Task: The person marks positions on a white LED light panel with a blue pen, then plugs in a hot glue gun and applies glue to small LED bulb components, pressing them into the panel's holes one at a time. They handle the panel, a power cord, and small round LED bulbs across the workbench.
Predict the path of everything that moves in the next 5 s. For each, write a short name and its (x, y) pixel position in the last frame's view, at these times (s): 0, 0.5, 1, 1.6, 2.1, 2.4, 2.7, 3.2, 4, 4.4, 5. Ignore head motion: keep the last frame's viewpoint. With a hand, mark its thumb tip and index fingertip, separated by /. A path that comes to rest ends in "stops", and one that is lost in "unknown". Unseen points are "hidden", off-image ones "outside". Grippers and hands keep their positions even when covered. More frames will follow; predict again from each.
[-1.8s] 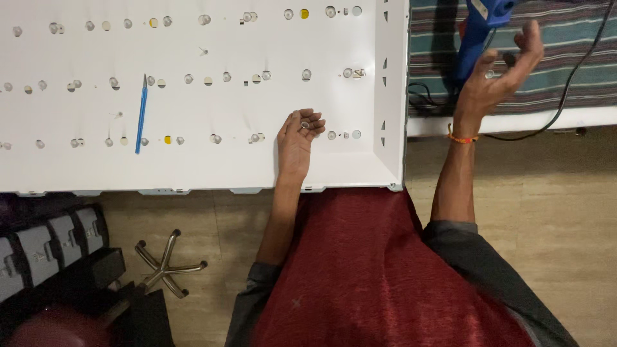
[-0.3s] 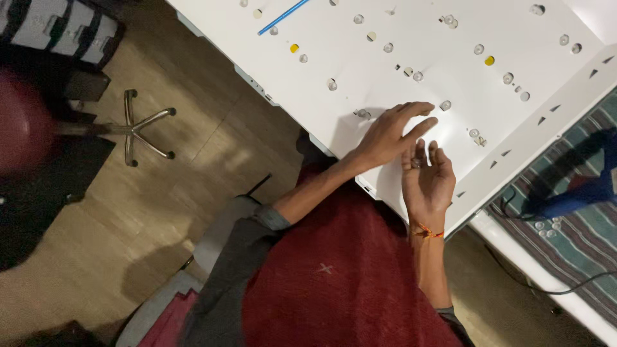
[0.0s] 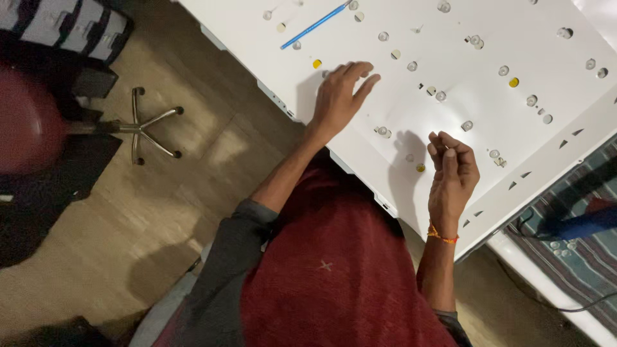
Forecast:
blue pen-like pointed tool: (319, 23) (319, 23) (343, 34) (386, 53) (397, 72) (392, 85) (396, 86) (399, 90) (398, 80) (398, 77) (454, 119)
small round clear LED lens: (446, 148) (344, 56) (327, 13) (351, 15) (379, 60) (384, 61) (387, 67) (383, 85) (393, 57) (389, 58) (375, 40)
left hand: (376, 80)/(371, 71) (338, 50)/(356, 51) (321, 12)/outside (343, 18)/outside (373, 66)/(386, 45) (374, 69)/(387, 49) (378, 76)/(390, 56) (378, 80)/(380, 76) (387, 61)/(381, 57) (385, 62)/(380, 58) (373, 42)/(361, 43)
right hand: (450, 149)/(444, 140) (348, 63)/(351, 49) (334, 16)/(350, 26) (403, 58)/(428, 65) (400, 80)/(402, 61) (399, 81)/(403, 74) (392, 86)/(402, 81) (386, 81)/(396, 96) (395, 76)/(405, 69) (394, 71)/(405, 65) (455, 113)/(462, 117)

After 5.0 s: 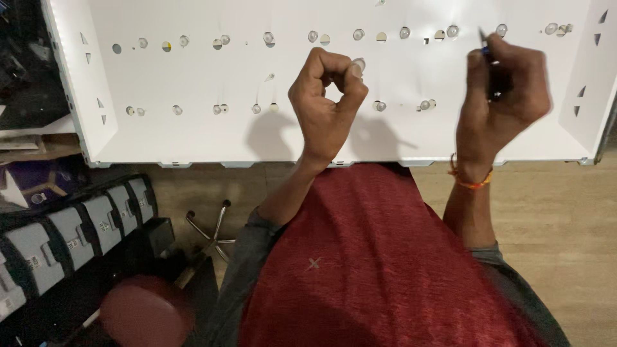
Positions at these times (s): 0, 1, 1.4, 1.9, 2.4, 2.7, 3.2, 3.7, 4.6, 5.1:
blue pen-like pointed tool: (490, 62) (415, 96) (416, 93) (415, 95) (426, 85) (419, 95) (445, 75) (442, 93) (418, 96) (417, 109)
small round clear LED lens: (359, 65) (388, 81) (388, 79) (388, 79) (389, 81) (388, 79) (391, 77) (406, 76) (393, 83) (399, 94)
left hand: (357, 68)/(348, 77) (388, 83)/(378, 90) (388, 83)/(379, 89) (388, 82)/(377, 89) (390, 84)/(380, 91) (392, 82)/(379, 90) (390, 81)/(382, 86) (398, 84)/(400, 85) (393, 83)/(387, 95) (400, 93)/(393, 100)
right hand: (478, 48)/(489, 46) (400, 87)/(409, 77) (401, 84)/(410, 76) (404, 81)/(413, 72) (411, 78)/(417, 65) (409, 87)/(412, 75) (434, 70)/(436, 64) (416, 76)/(415, 70) (427, 89)/(416, 88) (400, 97)/(410, 105)

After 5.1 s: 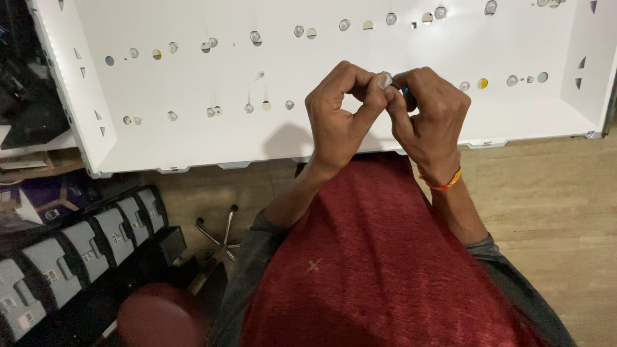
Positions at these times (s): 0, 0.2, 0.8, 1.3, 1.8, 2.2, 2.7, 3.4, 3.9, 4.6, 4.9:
blue pen-like pointed tool: (407, 94) (406, 94) (435, 94) (442, 86) (418, 98) (405, 97) (417, 77) (408, 69) (409, 73) (434, 72) (434, 72)
small round clear LED lens: (385, 80) (384, 80) (385, 93) (369, 68) (386, 87) (381, 91) (367, 90) (355, 93) (377, 93) (386, 79) (396, 81)
left hand: (386, 79)/(380, 87) (386, 79)/(380, 89) (383, 87)/(375, 104) (368, 62)/(357, 81) (386, 85)/(382, 93) (378, 90)/(375, 94) (366, 86)/(365, 92) (355, 91)/(358, 96) (379, 92)/(376, 97) (382, 76)/(380, 78) (393, 75)/(391, 80)
right hand: (388, 83)/(399, 91) (387, 83)/(397, 93) (375, 105)/(409, 103) (375, 108)/(417, 102) (392, 92)/(399, 91) (389, 94)/(389, 93) (404, 75)/(401, 74) (380, 73)/(374, 65) (390, 82)/(386, 68) (394, 91)/(394, 67) (402, 93)/(408, 70)

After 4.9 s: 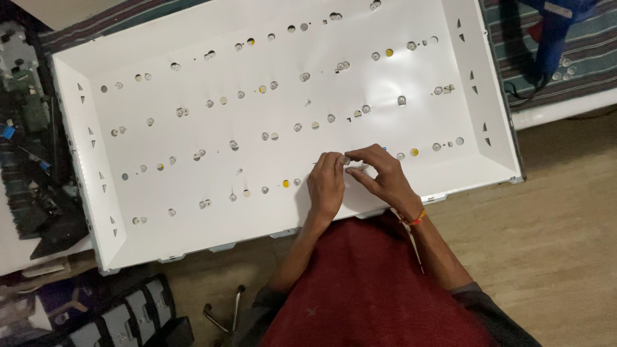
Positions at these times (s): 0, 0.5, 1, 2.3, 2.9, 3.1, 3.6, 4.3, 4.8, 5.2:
blue hot glue gun: (559, 21) (559, 21) (559, 21) (594, 48) (534, 109) (529, 114) (455, 158) (451, 162) (471, 161) (490, 145)
small round clear LED lens: (344, 161) (359, 161) (341, 162) (350, 155) (355, 120) (355, 121) (362, 108) (360, 125) (364, 128) (368, 129)
left hand: (341, 157)/(342, 160) (355, 158)/(353, 163) (326, 154)/(339, 151) (344, 151)/(353, 144) (344, 113)/(356, 109) (340, 115)/(356, 107) (363, 117)/(364, 92) (361, 135)/(360, 112) (365, 138)/(365, 115) (368, 138)/(369, 118)
right hand: (350, 170)/(349, 153) (361, 167)/(360, 153) (343, 168)/(347, 155) (600, 19)/outside (503, 145)/(480, 114) (493, 152)/(480, 129) (436, 190)/(435, 163) (450, 190)/(442, 167) (463, 187)/(454, 167) (483, 177)/(464, 147)

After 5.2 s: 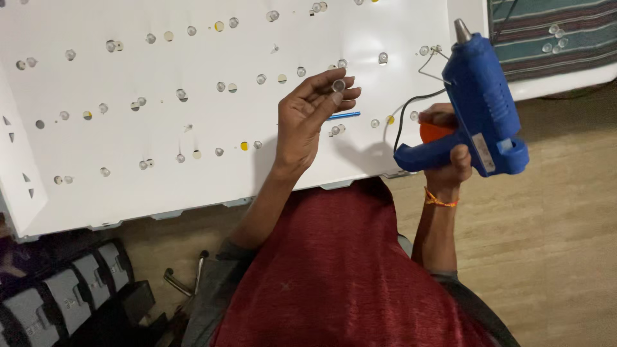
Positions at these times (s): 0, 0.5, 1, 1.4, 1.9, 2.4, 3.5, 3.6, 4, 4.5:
blue hot glue gun: (480, 106) (484, 96) (455, 101) (439, 98) (448, 108) (441, 138) (403, 139) (401, 138) (404, 136) (404, 142)
small round clear LED lens: (338, 86) (338, 91) (339, 81) (334, 83) (337, 82) (335, 80) (324, 51) (327, 53) (328, 55) (334, 60)
left hand: (338, 96)/(341, 72) (337, 97)/(343, 78) (333, 89)/(341, 69) (328, 89)/(336, 71) (330, 90)/(337, 71) (327, 88)/(333, 72) (316, 61)/(323, 39) (318, 63)/(326, 41) (320, 67)/(325, 45) (327, 72)/(332, 48)
right hand: (457, 150)/(442, 116) (459, 139)/(453, 103) (439, 142)/(430, 106) (426, 139)/(412, 106) (433, 151)/(423, 113) (421, 178)/(416, 130) (385, 173)/(392, 126) (383, 172)/(392, 122) (379, 165)/(387, 130) (381, 166)/(392, 137)

